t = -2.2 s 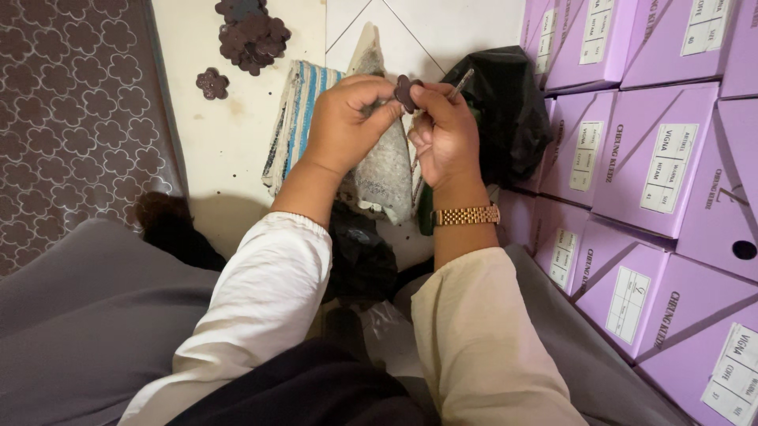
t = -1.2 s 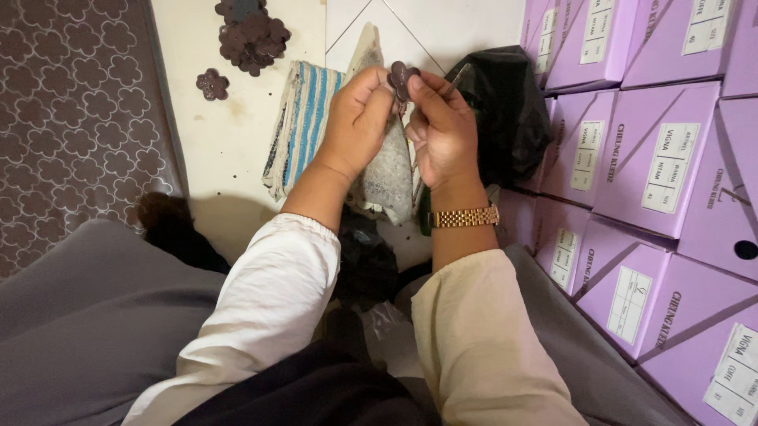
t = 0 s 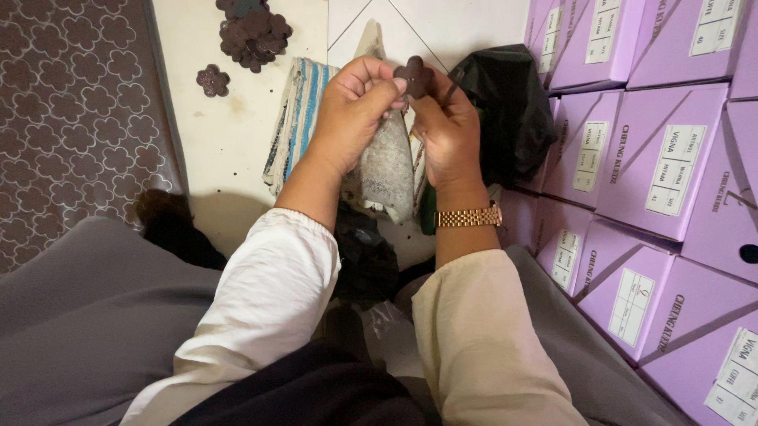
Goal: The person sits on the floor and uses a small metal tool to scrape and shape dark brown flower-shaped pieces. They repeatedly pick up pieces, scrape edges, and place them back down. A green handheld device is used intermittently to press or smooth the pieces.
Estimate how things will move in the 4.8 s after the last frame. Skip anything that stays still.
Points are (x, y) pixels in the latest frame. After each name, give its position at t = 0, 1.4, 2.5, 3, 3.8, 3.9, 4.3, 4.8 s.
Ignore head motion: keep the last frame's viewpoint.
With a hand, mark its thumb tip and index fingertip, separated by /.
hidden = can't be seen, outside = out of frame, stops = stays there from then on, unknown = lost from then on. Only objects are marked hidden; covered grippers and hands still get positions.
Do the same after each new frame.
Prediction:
dark brown flower-shaped piece: (413, 77) (396, 91) (392, 99) (401, 90) (400, 90) (399, 89) (399, 79) (404, 82)
small thin metal tool: (450, 93) (423, 109) (412, 113) (422, 99) (433, 97) (432, 97) (437, 95) (425, 96)
left hand: (399, 82)/(396, 79) (390, 79)/(386, 103) (387, 102)/(386, 109) (393, 95)/(391, 98) (395, 97)/(396, 104) (397, 93)/(402, 90) (390, 86)/(395, 83) (400, 90)/(401, 88)
right hand: (418, 101)/(416, 73) (402, 105)/(405, 91) (402, 112)/(405, 99) (403, 102)/(406, 101) (405, 104)/(404, 109) (407, 100)/(403, 106) (404, 91)/(405, 84) (409, 92)/(416, 85)

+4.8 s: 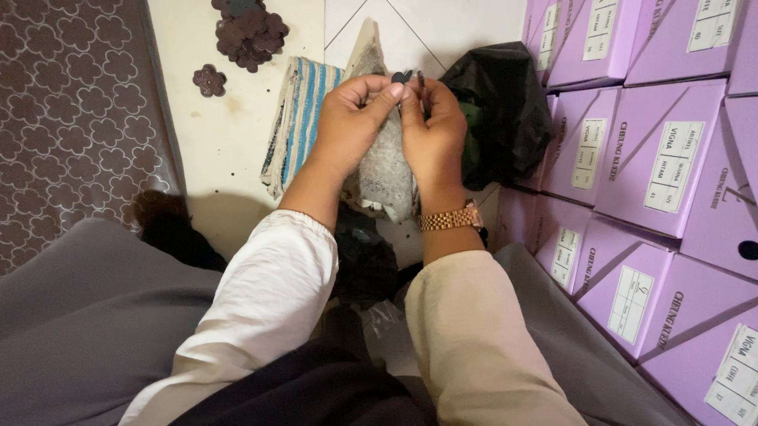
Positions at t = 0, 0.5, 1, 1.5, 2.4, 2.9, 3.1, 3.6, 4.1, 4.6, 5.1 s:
dark brown flower-shaped piece: (402, 80) (392, 92) (393, 87) (390, 93) (389, 97) (390, 99) (389, 105) (394, 98) (399, 75) (400, 67) (407, 68)
small thin metal tool: (423, 95) (413, 102) (414, 104) (406, 104) (408, 104) (406, 109) (402, 108) (413, 97) (440, 92) (450, 94) (436, 94)
left hand: (397, 88)/(398, 87) (381, 88)/(385, 89) (384, 88)/(388, 93) (387, 93)/(388, 100) (384, 94)/(386, 100) (387, 99)/(389, 104) (388, 102)/(388, 109) (395, 94)/(402, 103) (390, 74)/(397, 75) (386, 67)/(392, 63) (398, 75)/(402, 65)
right hand: (406, 90)/(414, 84) (393, 98)/(399, 95) (394, 97)/(404, 92) (391, 100)/(399, 94) (388, 106)/(394, 106) (394, 108)/(406, 101) (393, 112)/(402, 105) (399, 105)/(404, 100) (405, 91)/(413, 76) (421, 82)/(427, 76) (406, 84)/(414, 79)

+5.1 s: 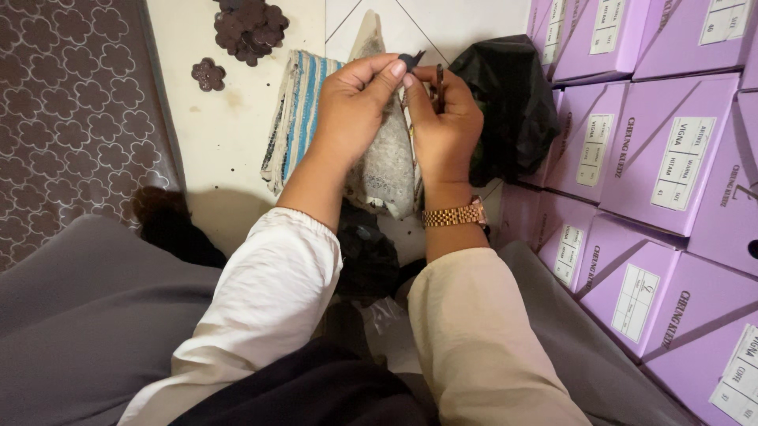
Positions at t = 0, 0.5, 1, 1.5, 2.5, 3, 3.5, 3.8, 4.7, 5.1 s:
dark brown flower-shaped piece: (410, 62) (407, 61) (408, 66) (411, 57) (405, 74) (412, 66) (398, 61) (396, 67) stops
small thin metal tool: (439, 89) (436, 88) (450, 79) (459, 77) (452, 77) (458, 72) (453, 75) (452, 77) (448, 75) (446, 78)
left hand: (400, 68)/(404, 58) (402, 71)/(406, 69) (398, 62)/(410, 72) (386, 62)/(389, 36) (393, 71)/(387, 73) (404, 74)/(401, 58) (392, 67)/(397, 60) (393, 78)/(402, 64) (385, 74)/(406, 69) (391, 64)/(399, 78)
right hand: (408, 78)/(416, 73) (409, 85)/(416, 75) (423, 73)/(421, 63) (429, 64)/(426, 65) (419, 72)/(419, 72) (428, 69)/(426, 70) (436, 62)/(421, 56) (420, 68)/(412, 60) (411, 70)/(412, 71) (405, 74)/(410, 71)

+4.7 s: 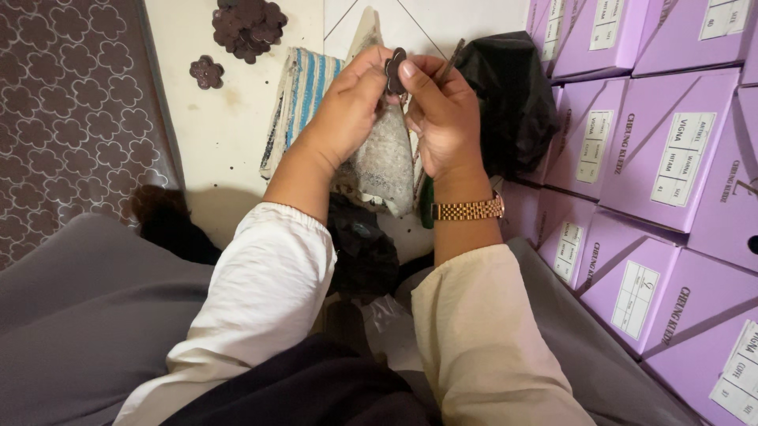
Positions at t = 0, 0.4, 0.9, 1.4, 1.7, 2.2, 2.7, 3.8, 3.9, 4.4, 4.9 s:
dark brown flower-shaped piece: (396, 71) (396, 69) (396, 77) (396, 84) (399, 83) (391, 59) (399, 53) (413, 62) (413, 59) (420, 60) (412, 53)
small thin metal tool: (447, 71) (445, 75) (431, 72) (426, 75) (431, 75) (450, 72) stops
left hand: (384, 71)/(404, 66) (390, 61)/(397, 74) (389, 70)/(391, 81) (389, 78)/(390, 86) (389, 78)/(396, 86) (373, 61)/(384, 68) (389, 73)/(396, 56) (399, 63)/(394, 60) (395, 59)/(393, 51) (407, 81)/(412, 55) (394, 59)/(403, 52)
right hand: (409, 67)/(411, 67) (404, 71)/(409, 68) (401, 76)/(397, 83) (402, 84)/(395, 88) (402, 81)/(399, 89) (412, 67)/(409, 62) (415, 64)/(416, 57) (424, 72)/(420, 64) stops

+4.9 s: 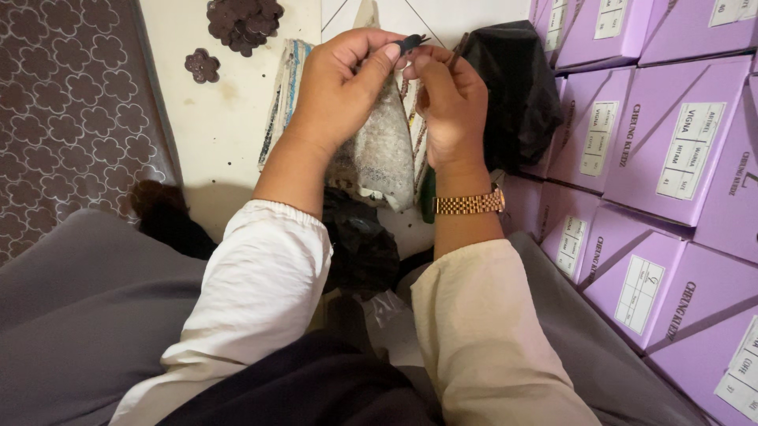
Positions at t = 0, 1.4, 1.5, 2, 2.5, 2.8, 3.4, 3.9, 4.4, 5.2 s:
dark brown flower-shaped piece: (411, 44) (389, 52) (385, 51) (393, 48) (399, 45) (396, 51) (390, 60) (392, 58) (384, 57) (379, 36)
small thin metal tool: (455, 58) (420, 64) (419, 64) (433, 63) (438, 65) (419, 76) (416, 75) (409, 78) (410, 79) (483, 68)
left hand: (393, 50)/(403, 43) (390, 55)/(385, 56) (385, 56)/(382, 59) (379, 44)/(390, 54) (384, 47)/(394, 55) (389, 57)/(391, 59) (389, 67)/(383, 60) (390, 66)/(385, 62) (384, 64)/(384, 70) (369, 49)/(378, 39)
right hand: (422, 60)/(415, 55) (394, 71)/(394, 75) (390, 70)/(390, 77) (395, 73)/(402, 65) (396, 66)/(411, 56) (394, 71)/(405, 63) (401, 81)/(408, 73) (399, 80)/(407, 75) (390, 83)/(399, 71) (454, 53)/(459, 63)

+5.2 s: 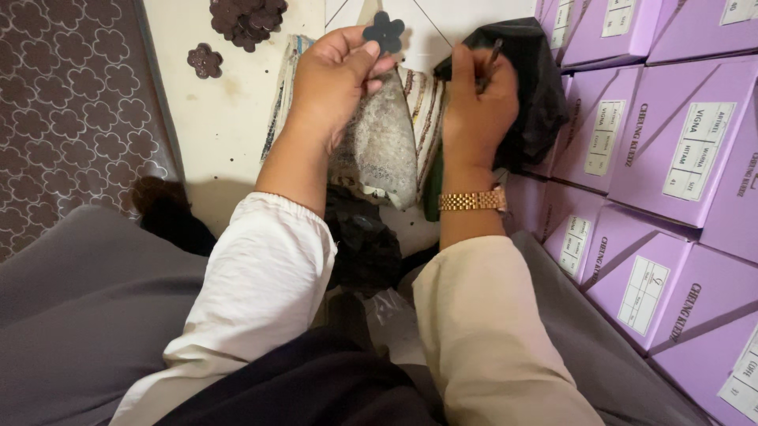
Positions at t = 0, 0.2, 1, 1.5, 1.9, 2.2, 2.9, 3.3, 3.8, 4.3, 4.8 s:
dark brown flower-shaped piece: (384, 32) (397, 33) (409, 47) (247, 26) hidden hidden hidden hidden hidden hidden hidden
small thin metal tool: (489, 65) (487, 63) (459, 63) (442, 90) (428, 126) (429, 133) (419, 176) (417, 170) (396, 182) (400, 175) (415, 124)
dark brown flower-shaped piece: hidden hidden hidden hidden hidden hidden hidden hidden hidden (360, 196) (364, 111)
left hand: (374, 45)/(383, 35) (387, 52)/(385, 36) (403, 60)/(404, 52) (266, 31)/(236, 28) (370, 134)/(372, 129) (342, 226)/(343, 221) (346, 237)/(347, 229) (355, 220)/(351, 218) (367, 221)/(347, 213) (348, 232)/(358, 219) (358, 131)/(362, 75)
right hand: (459, 49)/(465, 60) (457, 39)/(458, 48) (425, 55)/(428, 52) (415, 85)/(413, 94) (434, 118)/(421, 116) (418, 135)/(412, 135) (407, 175)/(400, 171) (400, 176)/(403, 176) (376, 199)/(387, 193) (378, 179)/(393, 188) (378, 124)/(378, 124)

